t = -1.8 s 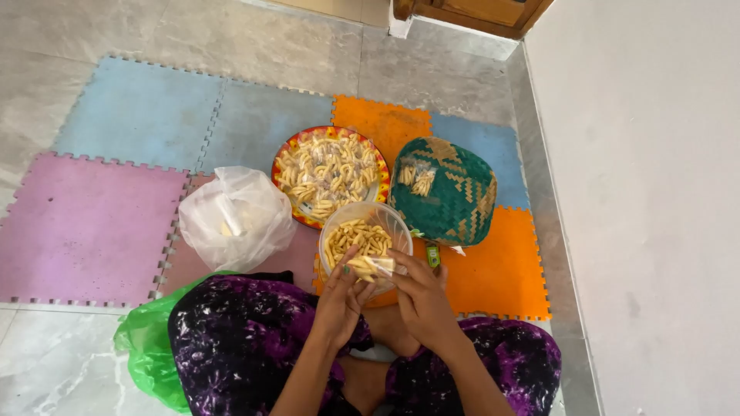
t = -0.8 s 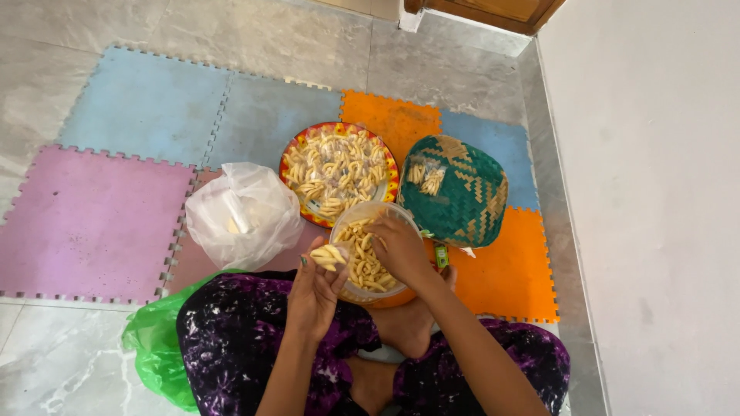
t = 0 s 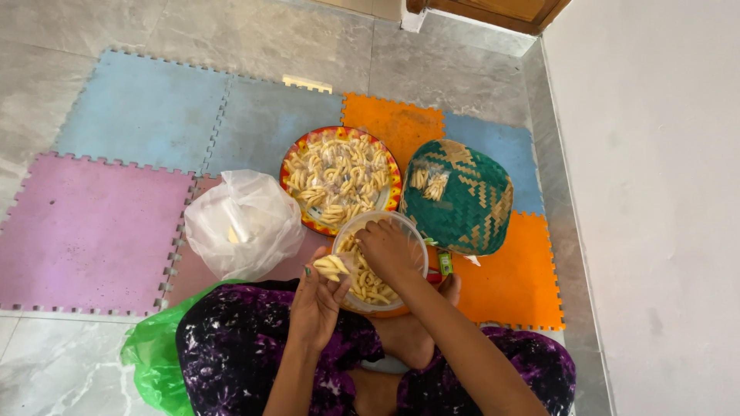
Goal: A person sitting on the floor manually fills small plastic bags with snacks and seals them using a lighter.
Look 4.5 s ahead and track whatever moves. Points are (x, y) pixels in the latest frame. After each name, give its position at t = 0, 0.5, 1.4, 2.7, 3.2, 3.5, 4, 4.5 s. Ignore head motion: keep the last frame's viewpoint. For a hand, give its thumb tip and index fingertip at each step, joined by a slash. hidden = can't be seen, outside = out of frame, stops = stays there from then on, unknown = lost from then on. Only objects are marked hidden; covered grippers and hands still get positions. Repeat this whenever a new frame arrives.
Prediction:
small clear bag filled with snack sticks: (333, 267) (331, 268) (350, 270) (393, 278) (399, 284) (398, 285) (411, 297) (423, 313)
left hand: (311, 267)/(323, 248) (308, 268)/(322, 249) (327, 271)/(339, 251) (367, 276)/(382, 260) (378, 282)/(391, 265) (379, 285)/(393, 268) (401, 293)/(416, 284) (420, 302)/(431, 298)
right hand: (360, 240)/(360, 240) (361, 240)/(360, 242) (400, 250)/(391, 245) (434, 290)/(415, 277) (420, 312)/(416, 296) (415, 315)/(410, 301) (434, 305)/(422, 302) (436, 317)/(426, 315)

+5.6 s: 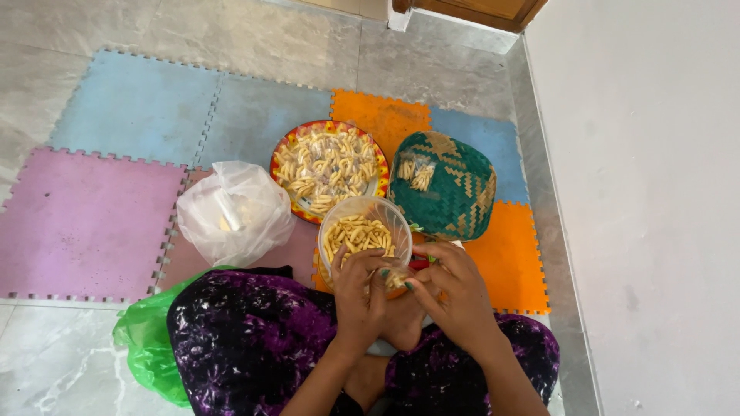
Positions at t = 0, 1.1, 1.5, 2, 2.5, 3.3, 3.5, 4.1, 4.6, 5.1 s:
small clear bag filled with snack sticks: (394, 278) (374, 285) (384, 288) (391, 278) (386, 275) (384, 269) (381, 270) (373, 263) (361, 266) (366, 264)
left hand: (384, 266)/(391, 268) (375, 272)/(372, 271) (389, 277)/(388, 277) (388, 273)/(357, 225) (398, 267)/(401, 267) (383, 257)/(390, 257) (387, 257)/(395, 257) (375, 252)/(381, 250) (361, 251)/(367, 253) (366, 247)/(369, 262)
right hand: (410, 280)/(411, 278) (401, 289)/(403, 268) (395, 280)/(389, 276) (417, 265)/(407, 264) (414, 263)/(405, 261) (416, 262)/(409, 250) (407, 269)/(401, 264) (455, 251)/(451, 246) (405, 270)/(402, 255) (425, 256)/(404, 239)

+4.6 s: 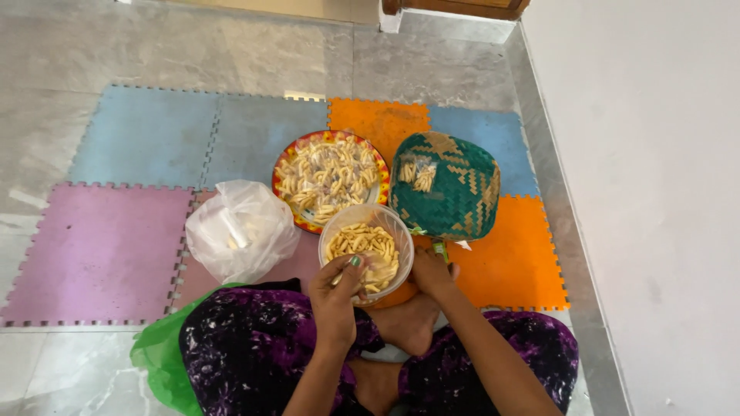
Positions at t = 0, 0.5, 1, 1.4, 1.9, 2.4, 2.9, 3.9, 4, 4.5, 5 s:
small clear bag filled with snack sticks: (360, 275) (363, 273) (379, 276) (381, 283) (387, 291) (388, 294) (387, 290) (386, 285) (388, 281) (385, 280) (379, 282)
red stapler: (421, 266) (419, 267) (452, 274) (439, 284) (438, 293) (437, 294) (436, 289) (445, 279) stops
left hand: (359, 260)/(365, 261) (362, 256)/(366, 271) (387, 265)/(389, 268) (388, 272)/(391, 278) (401, 281)/(408, 285) (401, 283)/(406, 284) (404, 278)/(406, 285) (394, 278)/(398, 267) (395, 285)/(381, 242) (402, 283)/(400, 270) (394, 281)/(394, 272)
right hand: (414, 272)/(411, 257) (432, 257)/(410, 242) (463, 268)/(434, 265) (429, 298)/(423, 260) (428, 304)/(417, 273) (428, 301)/(418, 276) (428, 304)/(421, 264) (411, 284)/(420, 243) (416, 281)/(425, 242) (417, 278)/(426, 254) (415, 282)/(423, 260)

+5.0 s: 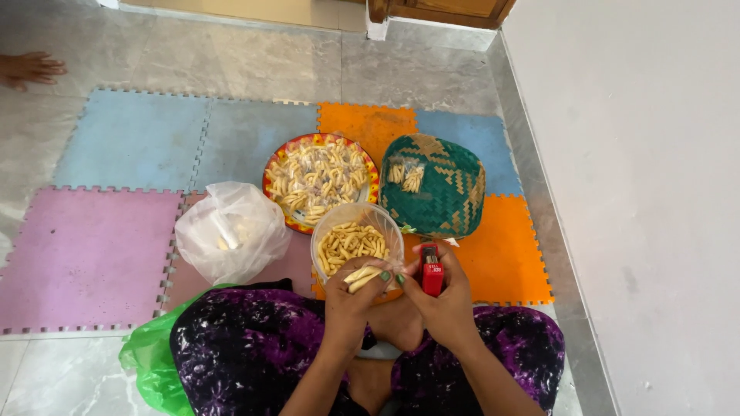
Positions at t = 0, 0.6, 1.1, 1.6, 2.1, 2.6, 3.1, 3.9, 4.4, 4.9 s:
small clear bag filled with snack sticks: (370, 275) (365, 273) (371, 275) (372, 279) (370, 280) (366, 275) (361, 277) (362, 278) (360, 272) (330, 265)
red stapler: (431, 272) (435, 266) (433, 280) (425, 283) (423, 283) (422, 279) (419, 286) (413, 283) (407, 279) (418, 265)
left hand: (385, 274)/(384, 265) (381, 269)/(380, 262) (385, 275)/(385, 267) (387, 279)/(392, 271) (386, 280)/(391, 273) (381, 274)/(384, 267) (379, 274)/(379, 269) (381, 276)/(382, 268) (377, 269)/(378, 262) (340, 263)/(341, 254)
right hand: (404, 274)/(412, 253) (436, 279)/(421, 236) (409, 299)/(411, 254) (404, 296)/(398, 264) (404, 293)/(398, 269) (402, 293)/(396, 259) (399, 305)/(395, 260) (395, 292)/(387, 267) (390, 286)/(384, 267) (408, 257)/(410, 245)

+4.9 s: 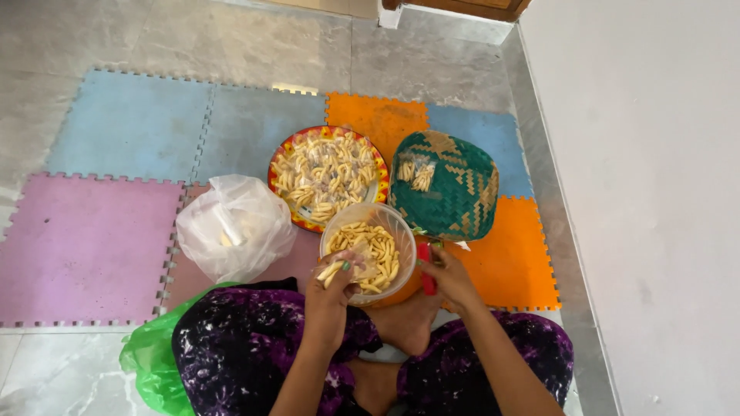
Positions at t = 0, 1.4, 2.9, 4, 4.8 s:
small clear bag filled with snack sticks: (340, 268) (416, 264) (413, 181) (407, 191) (407, 191)
left hand: (350, 266)/(351, 256) (404, 268)/(407, 257) (291, 269)/(295, 263) (240, 224)/(239, 229) (232, 220)/(233, 223)
right hand: (417, 259)/(419, 246) (422, 280)/(418, 271) (414, 191)/(416, 188) (379, 294)/(374, 275) (355, 302)/(359, 304)

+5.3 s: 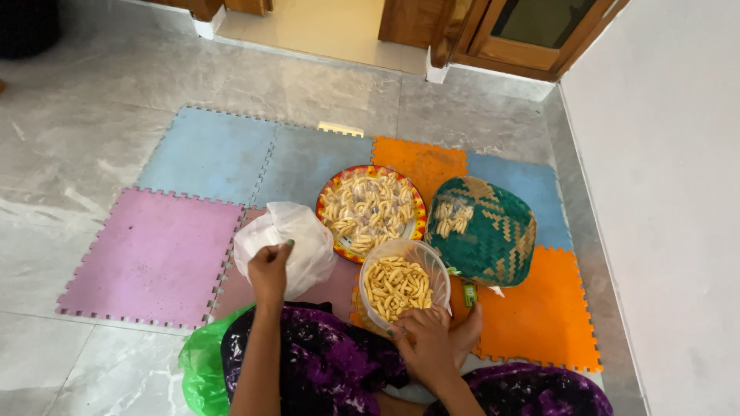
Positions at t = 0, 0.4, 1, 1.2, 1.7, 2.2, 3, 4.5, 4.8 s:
small empty clear plastic bag: (277, 239) (388, 289) (431, 306) (419, 295) (404, 290) (435, 316) (433, 319) (449, 326) (443, 324)
left hand: (290, 242)/(289, 253) (379, 291)/(378, 297) (417, 323)/(429, 324) (413, 313)/(416, 314) (401, 303)/(407, 312) (429, 324)/(422, 292) (438, 331)/(437, 278) (434, 322)/(426, 281) (435, 320)/(429, 283)
right hand: (392, 325)/(393, 328) (401, 313)/(395, 299) (440, 308)/(452, 335) (455, 310)/(445, 300) (433, 340)/(421, 321) (456, 329)/(450, 309) (449, 342)/(418, 321) (438, 352)/(441, 311) (436, 348)/(430, 313)

